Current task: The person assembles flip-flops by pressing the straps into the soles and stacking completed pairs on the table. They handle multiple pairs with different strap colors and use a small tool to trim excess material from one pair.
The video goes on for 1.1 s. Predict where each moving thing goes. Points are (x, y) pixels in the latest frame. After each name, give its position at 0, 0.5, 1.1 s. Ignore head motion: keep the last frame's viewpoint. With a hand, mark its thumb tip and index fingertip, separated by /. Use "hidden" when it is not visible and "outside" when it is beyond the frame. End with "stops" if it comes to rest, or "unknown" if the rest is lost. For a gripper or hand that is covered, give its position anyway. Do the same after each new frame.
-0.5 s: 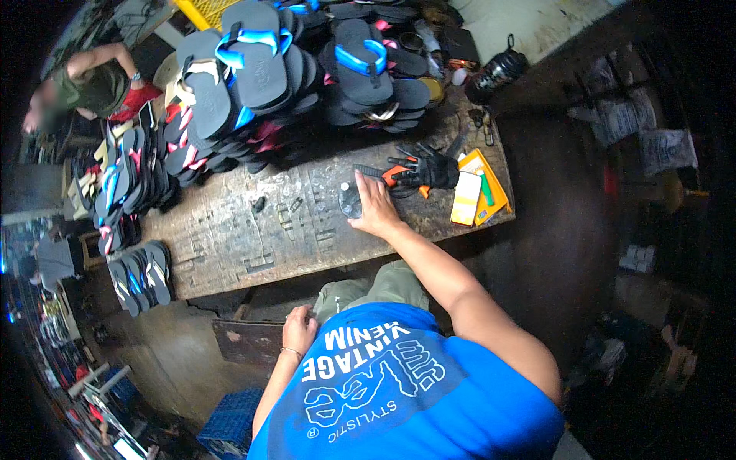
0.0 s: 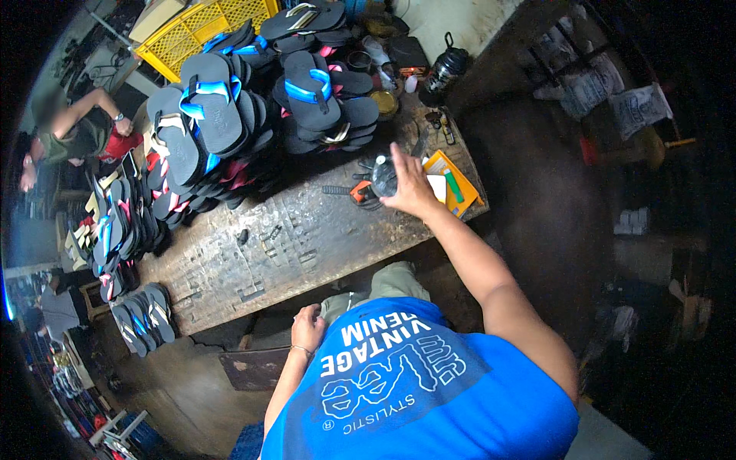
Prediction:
small clear plastic bottle with white cap: (384, 177) (395, 128) (394, 125)
left hand: (320, 319)/(317, 307) (342, 334)/(335, 324) (363, 321)/(354, 313)
right hand: (385, 198)/(396, 143) (394, 147)/(405, 101) (393, 141)/(405, 100)

